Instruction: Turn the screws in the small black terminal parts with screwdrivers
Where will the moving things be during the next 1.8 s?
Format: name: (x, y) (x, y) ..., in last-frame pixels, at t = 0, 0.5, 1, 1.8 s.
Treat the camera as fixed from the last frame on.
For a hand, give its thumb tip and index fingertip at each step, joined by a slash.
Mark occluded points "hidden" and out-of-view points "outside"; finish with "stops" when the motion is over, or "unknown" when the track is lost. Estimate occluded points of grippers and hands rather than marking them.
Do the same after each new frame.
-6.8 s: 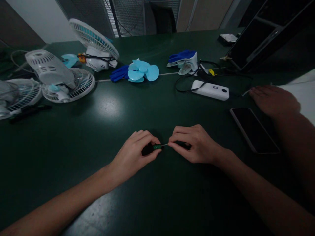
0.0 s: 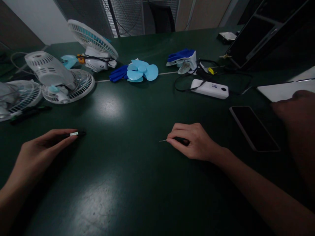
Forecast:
small black terminal part with green circuit board: (76, 134) (83, 135) (154, 143) (152, 144)
left hand: (76, 136)/(73, 132) (84, 139)/(83, 133) (157, 147)/(157, 143) (157, 147)/(158, 143)

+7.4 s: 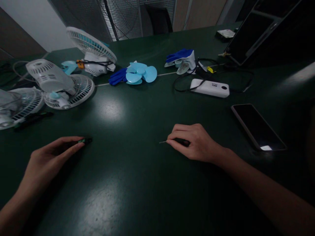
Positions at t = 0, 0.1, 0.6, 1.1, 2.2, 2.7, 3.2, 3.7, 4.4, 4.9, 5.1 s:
small black terminal part with green circuit board: (83, 141) (97, 143) (153, 143) (153, 144) (153, 144) (152, 144) (152, 146) (100, 136) (92, 135) stops
left hand: (85, 144)/(84, 139) (100, 146)/(98, 140) (157, 147)/(159, 142) (157, 148)/(159, 143) (157, 148)/(158, 143) (157, 148)/(159, 143) (155, 151)/(158, 145) (102, 141)/(105, 134) (81, 146)/(84, 140) (77, 137)/(75, 130) (77, 135)/(77, 126)

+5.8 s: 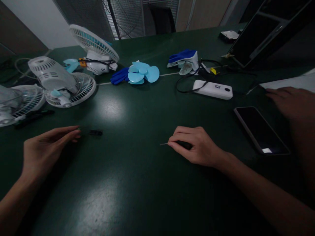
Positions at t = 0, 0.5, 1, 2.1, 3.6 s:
small black terminal part with green circuit board: (93, 133) (94, 133) (94, 133) (157, 149) (155, 148)
left hand: (79, 133)/(77, 127) (91, 137)/(91, 131) (93, 138)/(93, 131) (162, 153)/(165, 149) (159, 153)/(162, 147)

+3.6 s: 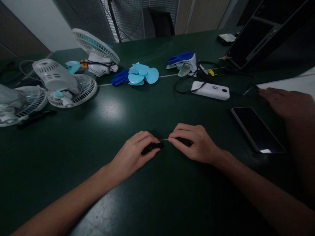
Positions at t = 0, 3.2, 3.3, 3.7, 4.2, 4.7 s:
small black terminal part with green circuit board: (155, 146) (79, 142) stops
left hand: (158, 151)/(161, 146) (74, 144)/(76, 134) (77, 145)/(81, 135) (76, 150)/(82, 139) (75, 150)/(81, 137) (77, 147)/(78, 139)

